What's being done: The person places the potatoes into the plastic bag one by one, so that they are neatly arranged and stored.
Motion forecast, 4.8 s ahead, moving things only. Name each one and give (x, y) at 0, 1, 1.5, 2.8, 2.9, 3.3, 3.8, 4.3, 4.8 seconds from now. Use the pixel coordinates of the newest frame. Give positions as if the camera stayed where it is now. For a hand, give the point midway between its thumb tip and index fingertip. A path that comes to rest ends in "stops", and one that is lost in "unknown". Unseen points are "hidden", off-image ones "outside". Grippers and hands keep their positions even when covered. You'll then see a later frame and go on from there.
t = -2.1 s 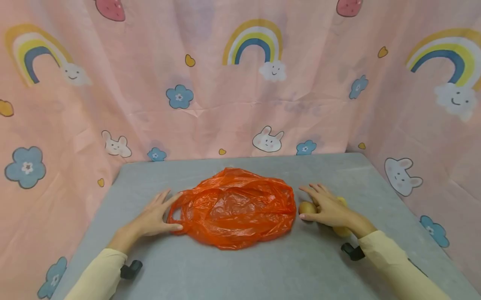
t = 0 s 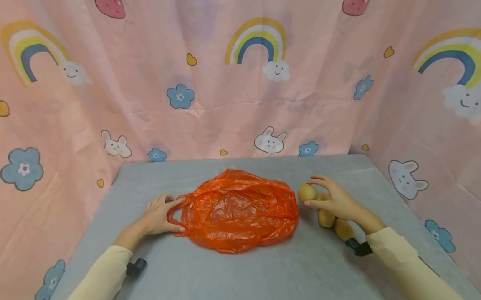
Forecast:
round brownish-yellow potato: (307, 193) (265, 194) (244, 192) (194, 212) stops
right hand: (311, 192) (269, 193) (249, 191) (200, 211) (199, 212) (198, 213) (198, 211) (208, 201) (227, 192)

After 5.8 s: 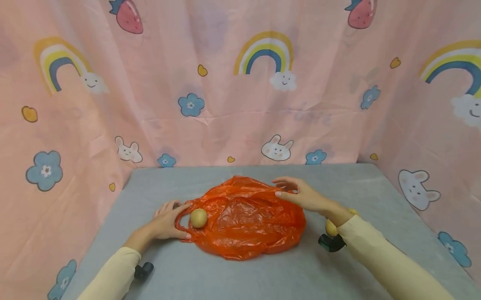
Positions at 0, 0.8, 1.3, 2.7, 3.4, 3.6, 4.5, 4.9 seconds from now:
small pale yellow potato: (331, 209) (331, 209) (331, 209) (330, 208) (326, 197) (323, 194) (301, 198) (285, 202)
right hand: (280, 187) (322, 190) (332, 205) (331, 206) (327, 196) (325, 193) (303, 198) (288, 201)

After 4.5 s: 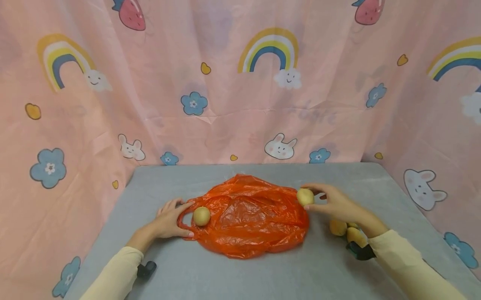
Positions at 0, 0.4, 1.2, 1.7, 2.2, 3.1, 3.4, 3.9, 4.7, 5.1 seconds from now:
small pale yellow potato: (305, 197) (289, 201) (263, 208) (241, 219) (226, 220) (218, 216) stops
right hand: (307, 197) (291, 200) (266, 208) (244, 219) (230, 219) (222, 216) (222, 217) (221, 215) (232, 206) (238, 205)

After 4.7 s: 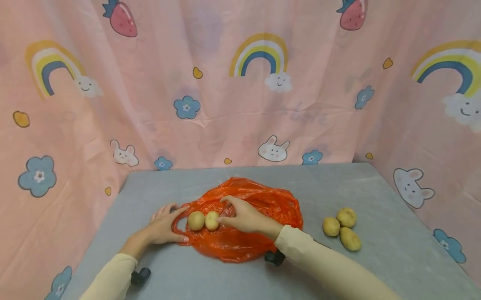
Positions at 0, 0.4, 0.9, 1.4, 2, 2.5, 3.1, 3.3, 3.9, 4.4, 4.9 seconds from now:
right hand: (226, 209) (232, 208) (244, 205) (258, 202) (286, 201) (302, 200) (321, 202) (326, 203) (341, 201) (349, 204) (349, 211)

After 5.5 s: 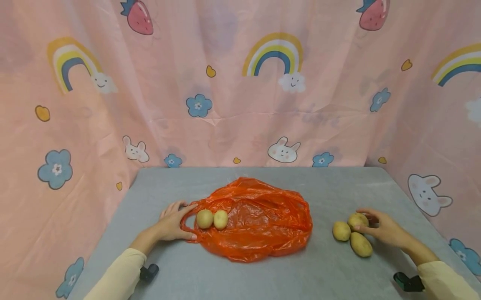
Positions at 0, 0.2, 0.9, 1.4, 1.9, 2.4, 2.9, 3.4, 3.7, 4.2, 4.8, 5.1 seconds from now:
yellow potato with dark spots: (358, 223) (358, 222) (358, 222) (357, 216) (340, 203) (318, 198) (297, 201) (284, 205) (277, 207) (259, 220) (242, 225) (240, 221)
right hand: (360, 218) (359, 218) (360, 218) (359, 212) (341, 200) (319, 194) (299, 198) (287, 203) (280, 206) (262, 218) (245, 222) (243, 218)

